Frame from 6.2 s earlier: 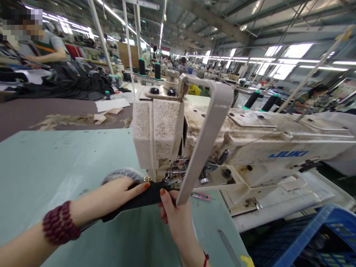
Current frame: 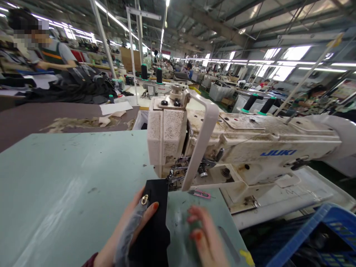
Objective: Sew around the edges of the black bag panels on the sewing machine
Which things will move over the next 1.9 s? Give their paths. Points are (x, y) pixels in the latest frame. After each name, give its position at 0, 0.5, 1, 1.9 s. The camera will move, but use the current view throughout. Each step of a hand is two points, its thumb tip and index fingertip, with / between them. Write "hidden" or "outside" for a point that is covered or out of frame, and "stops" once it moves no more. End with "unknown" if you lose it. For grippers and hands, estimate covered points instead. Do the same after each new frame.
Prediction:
black bag panel with wrapped handle and gold rings: (149, 228) (153, 231) (153, 232) (154, 216)
left hand: (157, 200)/(151, 182) (162, 203)/(163, 197) (160, 201)/(162, 197) (161, 187)/(164, 189)
right hand: (208, 224)/(200, 205) (166, 225)/(160, 238) (168, 226)/(167, 249) (170, 207)/(170, 226)

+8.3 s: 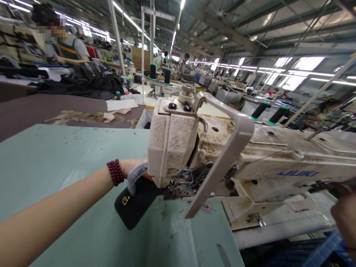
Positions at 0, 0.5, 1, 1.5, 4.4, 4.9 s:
black bag panel with wrapped handle and gold rings: hidden hidden (146, 214) (143, 212) (147, 204) (146, 207)

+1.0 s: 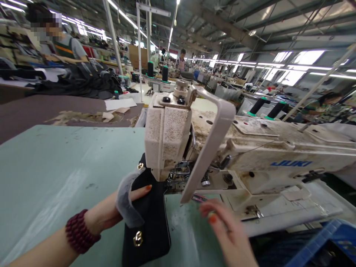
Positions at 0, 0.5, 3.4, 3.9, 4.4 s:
black bag panel with wrapped handle and gold rings: (147, 208) (144, 206) (147, 198) (147, 200) (157, 212)
left hand: (151, 189)/(156, 183) (154, 185)/(161, 178) (154, 184)/(155, 178) (155, 182)/(154, 182) (152, 201)/(147, 190)
right hand: (215, 210)/(205, 208) (160, 201)/(164, 222) unknown

